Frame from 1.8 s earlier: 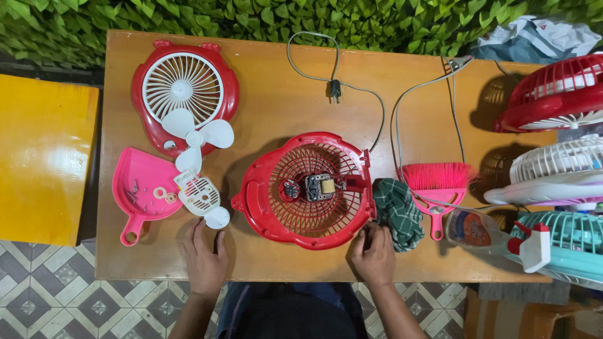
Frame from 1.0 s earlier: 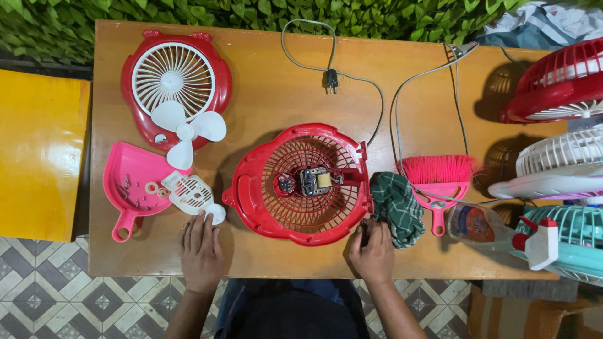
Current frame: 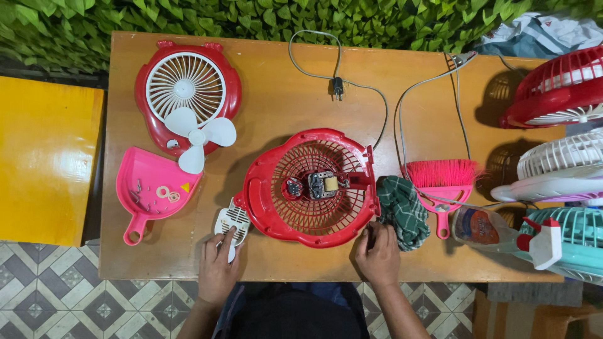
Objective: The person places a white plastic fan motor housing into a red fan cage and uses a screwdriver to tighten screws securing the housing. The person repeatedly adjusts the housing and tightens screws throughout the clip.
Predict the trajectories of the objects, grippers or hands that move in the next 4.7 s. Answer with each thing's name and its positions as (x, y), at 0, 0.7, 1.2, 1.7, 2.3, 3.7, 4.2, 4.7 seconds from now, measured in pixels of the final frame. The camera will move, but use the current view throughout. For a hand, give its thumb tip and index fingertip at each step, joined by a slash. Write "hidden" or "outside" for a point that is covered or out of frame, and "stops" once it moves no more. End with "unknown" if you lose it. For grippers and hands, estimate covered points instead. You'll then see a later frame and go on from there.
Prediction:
white plastic motor housing: (232, 226) (242, 266) (333, 225) (316, 188) (314, 186) (311, 187) (310, 187) (318, 183)
left hand: (240, 248)/(232, 229) (208, 265)/(226, 269) (243, 222)/(259, 213) (233, 243)/(239, 241) (233, 240)/(237, 240) (235, 239)/(238, 240) (233, 240)/(236, 240) (301, 232)/(285, 197)
right hand: (367, 231)/(372, 225) (345, 286)/(358, 259) (336, 245)/(351, 202) (321, 207)/(331, 167) (320, 204)/(330, 167) (319, 204)/(312, 165) (319, 203)/(311, 167) (357, 217)/(368, 199)

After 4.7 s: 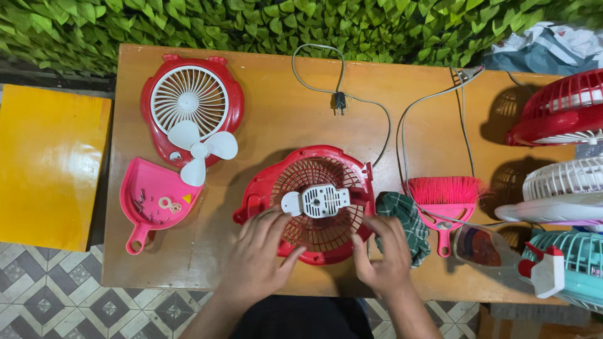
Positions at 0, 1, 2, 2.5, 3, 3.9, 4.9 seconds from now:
white plastic motor housing: (318, 201) (329, 197) (325, 204) (322, 203) (321, 200) (320, 197) (306, 200)
left hand: (299, 250)/(284, 215) (328, 216)/(321, 178) (322, 225)/(315, 184) (311, 223)/(309, 187) (318, 219)/(307, 187) (321, 222)/(301, 181) (309, 225)/(288, 183)
right hand: (356, 236)/(368, 219) (363, 251)/(365, 246) (373, 236)/(378, 230) (384, 228)/(388, 223) (362, 203)/(366, 195) (362, 206)/(364, 198) (346, 177)/(330, 151)

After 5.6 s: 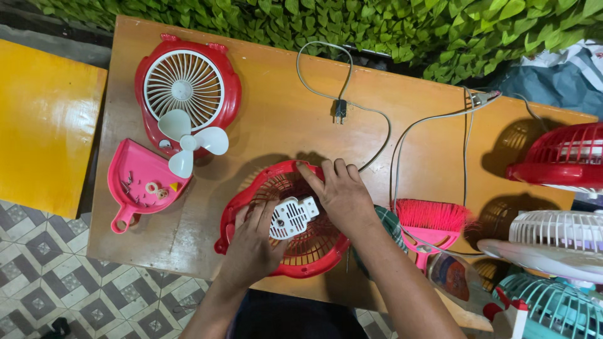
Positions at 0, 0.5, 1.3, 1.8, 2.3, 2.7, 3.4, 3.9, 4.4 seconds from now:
white plastic motor housing: (288, 218) (299, 218) (305, 216) (306, 217) (306, 215) (305, 214) (309, 218) (306, 217) (303, 217)
left hand: (288, 240)/(275, 201) (293, 237)/(287, 200) (302, 236)/(294, 199) (300, 233)/(294, 199) (298, 234)/(294, 197) (299, 235)/(294, 196) (300, 234)/(299, 199) (298, 234)/(296, 198) (298, 232)/(291, 197)
right hand: (330, 191)/(302, 160) (314, 202)/(301, 162) (321, 199)/(297, 160) (331, 192)/(296, 162) (325, 202)/(295, 163) (336, 209)/(301, 164) (328, 226)/(320, 200) (327, 218)/(324, 201) (325, 220)/(326, 209)

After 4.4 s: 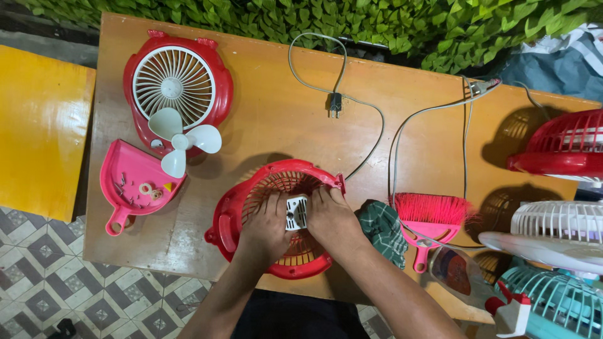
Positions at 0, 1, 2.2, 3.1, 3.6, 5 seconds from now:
left hand: (292, 229)/(283, 193) (265, 223)/(266, 204) (268, 228)/(266, 199) (300, 232)/(289, 193) (296, 227)/(286, 191) (306, 225)/(281, 191)
right hand: (318, 215)/(319, 205) (321, 213)/(318, 203) (318, 216)/(311, 189) (341, 249)/(348, 244) (341, 251)/(349, 243) (389, 252)/(397, 249)

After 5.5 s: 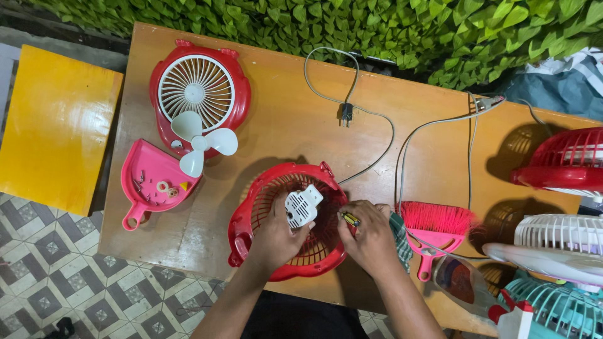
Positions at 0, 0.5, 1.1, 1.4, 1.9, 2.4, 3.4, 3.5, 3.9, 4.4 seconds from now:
white plastic motor housing: (301, 208) (284, 195) (301, 208) (306, 209) stops
yellow-handled screwdriver: (350, 218) (344, 223) (348, 228) (348, 226) (351, 225) (359, 226) (353, 285) (354, 258) hidden hidden
left hand: (312, 224)/(289, 192) (295, 209)/(272, 183) (306, 224)/(285, 190) (310, 226)/(293, 192) (314, 224)/(297, 190) (315, 224)/(298, 192) (314, 226)/(297, 192) (315, 225)/(297, 191) (314, 227)/(298, 191) (316, 228)/(293, 188)
right hand: (341, 220)/(345, 210) (337, 223)/(339, 213) (341, 228)/(340, 214) (340, 222)/(342, 214) (341, 220)/(346, 213) (347, 221)/(351, 214) (349, 277)/(353, 260) (341, 275)/(347, 252) (331, 281)/(336, 254) (328, 281)/(339, 255)

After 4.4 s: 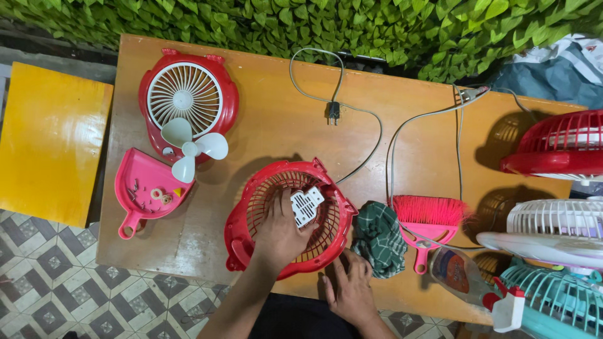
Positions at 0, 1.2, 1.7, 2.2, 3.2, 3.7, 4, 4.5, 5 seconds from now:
white plastic motor housing: (303, 207) (295, 208) (286, 209) (285, 211) (286, 210) (280, 216) (288, 215) stops
red fan cage with motor: (289, 218) (290, 216) (284, 211) (280, 214) (279, 213) (274, 221) stops
left hand: (311, 226)/(286, 188) (260, 245)/(236, 217) (239, 250)/(247, 249) (234, 249)/(242, 245) (228, 235)/(237, 234) (213, 241)/(223, 237) (186, 252)/(196, 250) (122, 213)/(117, 207) (131, 186)/(126, 188)
right hand: (325, 278)/(335, 251) (315, 229)/(314, 197) (298, 219)/(282, 192) (296, 219)/(283, 192) (301, 212)/(285, 186) (289, 240)/(281, 184) (302, 286)/(305, 277) (330, 269)/(335, 272) (325, 271)/(331, 273)

